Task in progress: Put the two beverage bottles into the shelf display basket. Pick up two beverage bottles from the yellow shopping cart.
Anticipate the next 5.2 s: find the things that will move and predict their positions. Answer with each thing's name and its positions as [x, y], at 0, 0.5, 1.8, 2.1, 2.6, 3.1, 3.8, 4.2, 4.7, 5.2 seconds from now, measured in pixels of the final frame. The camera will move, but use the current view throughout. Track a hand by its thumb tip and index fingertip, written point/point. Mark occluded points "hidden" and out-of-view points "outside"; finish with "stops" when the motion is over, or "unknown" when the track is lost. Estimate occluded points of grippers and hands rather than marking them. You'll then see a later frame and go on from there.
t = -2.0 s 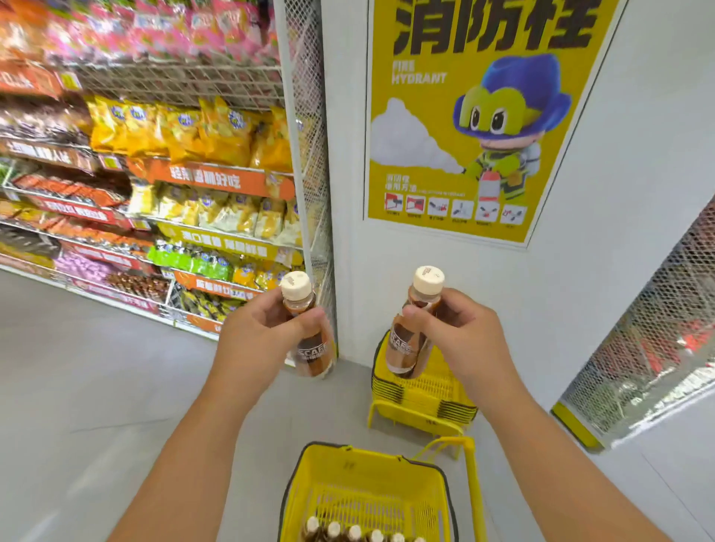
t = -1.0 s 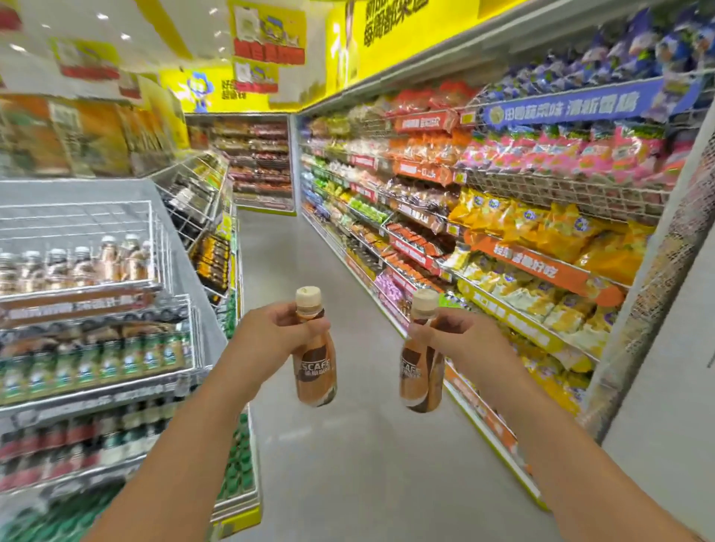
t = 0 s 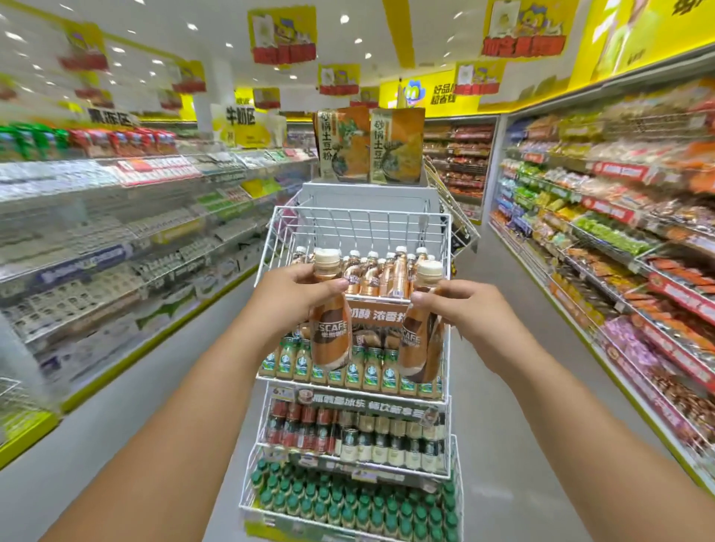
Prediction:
brown Nescafe coffee bottle: [330, 311] [345, 250] [357, 277] [357, 276] [352, 270] [352, 270] hidden hidden hidden hidden
brown Nescafe coffee bottle: [421, 322] [388, 256] [376, 277] [375, 274] [368, 267] hidden hidden hidden hidden hidden
left hand: [348, 283]/[343, 278] [357, 232]/[352, 230] [367, 254]/[355, 252] [365, 254]/[357, 247] [355, 254]/[357, 237] [390, 279]/[400, 253] outside unknown
right hand: [413, 294]/[417, 305] [379, 238]/[385, 239] [370, 258]/[382, 261] [374, 258]/[378, 262] [367, 261]/[382, 253] [403, 290]/[432, 271] outside unknown

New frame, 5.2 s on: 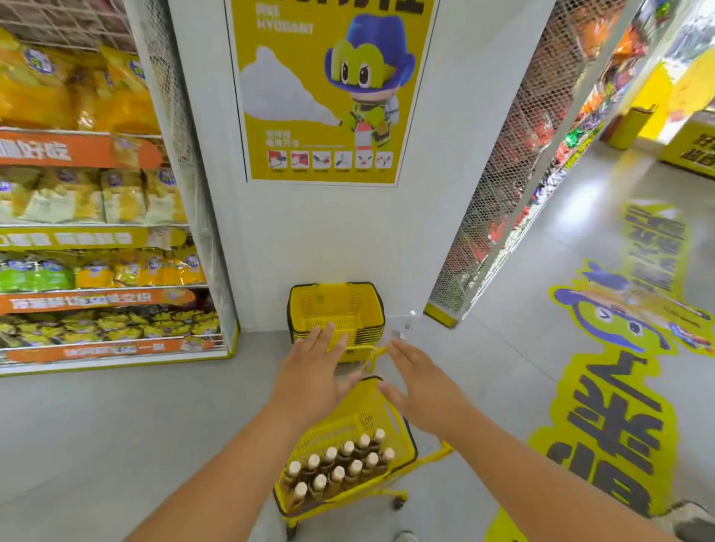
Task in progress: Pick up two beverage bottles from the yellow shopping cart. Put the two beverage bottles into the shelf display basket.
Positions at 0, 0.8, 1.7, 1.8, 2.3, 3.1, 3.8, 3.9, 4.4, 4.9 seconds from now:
brown Nescafe coffee bottle: hidden [364, 438] [364, 438] [365, 438] [357, 424] [356, 334] [339, 257] [342, 257] [285, 333] outside
brown Nescafe coffee bottle: hidden [376, 429] [376, 429] [374, 428] [373, 424] [388, 332] [395, 251] [398, 245] [349, 269] [200, 502]
left hand: [359, 370]/[345, 329] [378, 400]/[363, 386] [367, 449]/[366, 430] [366, 449]/[365, 439] [363, 433]/[359, 429] [364, 342]/[359, 336] [344, 252]/[335, 244] [342, 249]/[333, 244] [276, 303]/[256, 301] outside
right hand: [383, 379]/[388, 337] [382, 402]/[385, 389] [380, 443]/[372, 420] [379, 443]/[372, 421] [371, 432]/[372, 424] [382, 347]/[387, 337] [380, 253]/[380, 240] [379, 247]/[378, 232] [317, 265]/[315, 253] [106, 538]/[71, 503]

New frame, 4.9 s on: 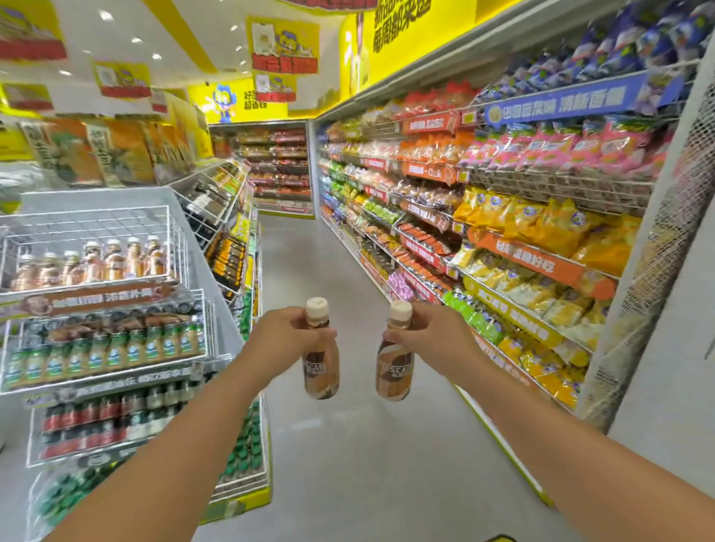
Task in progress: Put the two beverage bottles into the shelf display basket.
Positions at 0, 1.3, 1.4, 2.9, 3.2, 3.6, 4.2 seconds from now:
brown Nescafe coffee bottle: [320, 350] outside outside [33, 266] [44, 272] [50, 276] [51, 265]
brown Nescafe coffee bottle: [395, 352] [3, 302] [10, 293] [57, 266] [68, 270] [67, 271] [70, 261]
left hand: [329, 329]/[321, 323] outside outside [39, 249]/[36, 255] [50, 254]/[41, 258] [54, 255]/[51, 250] [40, 256]/[33, 240]
right hand: [381, 334]/[386, 322] outside outside/[2, 270] [44, 250]/[59, 252] [50, 254]/[81, 250] [54, 253]/[77, 252] [58, 255]/[77, 240]

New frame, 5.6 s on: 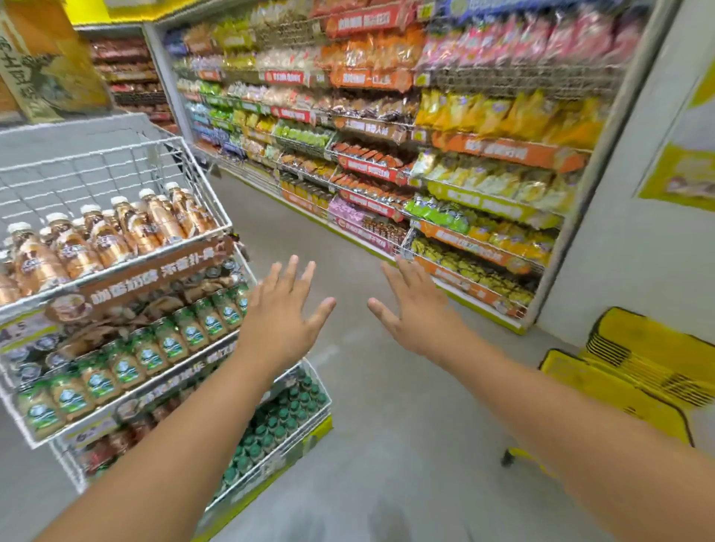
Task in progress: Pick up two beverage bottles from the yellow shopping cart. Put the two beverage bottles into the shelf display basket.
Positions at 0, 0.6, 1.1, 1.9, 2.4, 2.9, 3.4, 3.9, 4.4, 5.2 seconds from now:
brown Nescafe coffee bottle: hidden [598, 428] [598, 428] [598, 428] [598, 428] [598, 428] [591, 413] [602, 404] [656, 335] outside
brown Nescafe coffee bottle: hidden hidden hidden hidden [609, 426] [609, 426] [611, 424] [620, 417] [686, 351] outside
left hand: [335, 298]/[315, 259] [629, 335]/[588, 288] outside [685, 354]/[658, 342] [619, 398]/[602, 388] [593, 432]/[592, 415] [597, 421]/[590, 414] [607, 409]/[601, 404] [655, 341]/[654, 333] outside
right hand: [376, 300]/[392, 261] [686, 355]/[713, 315] outside [714, 352]/[714, 352] [629, 405]/[636, 400] [602, 432]/[604, 420] [601, 426]/[607, 426] [612, 417]/[616, 417] [676, 354]/[682, 352] outside

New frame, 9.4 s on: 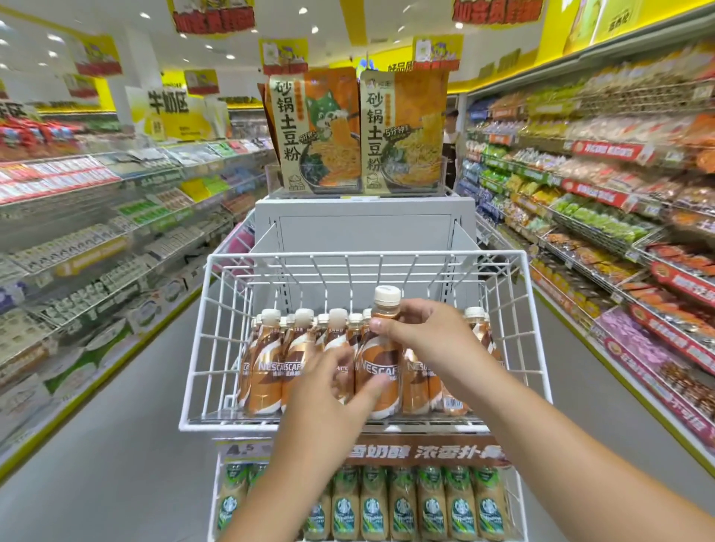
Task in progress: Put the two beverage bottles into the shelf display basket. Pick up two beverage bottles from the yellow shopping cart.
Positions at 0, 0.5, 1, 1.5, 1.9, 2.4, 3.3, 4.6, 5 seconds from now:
brown Nescafe coffee bottle: [380, 353] [336, 353] [227, 344] [235, 352] [235, 359] [235, 359] [235, 359] hidden hidden
left hand: [388, 375]/[357, 342] [357, 380]/[323, 345] [245, 364]/[230, 367] [246, 371]/[224, 370] [231, 386]/[226, 351] [232, 380]/[226, 349] [396, 412]/[365, 354] unknown
right hand: [368, 324]/[373, 322] [340, 346]/[351, 303] [385, 357]/[407, 301] [397, 365]/[422, 308] [391, 370]/[417, 312] [391, 373]/[417, 318] [481, 415]/[478, 351] unknown

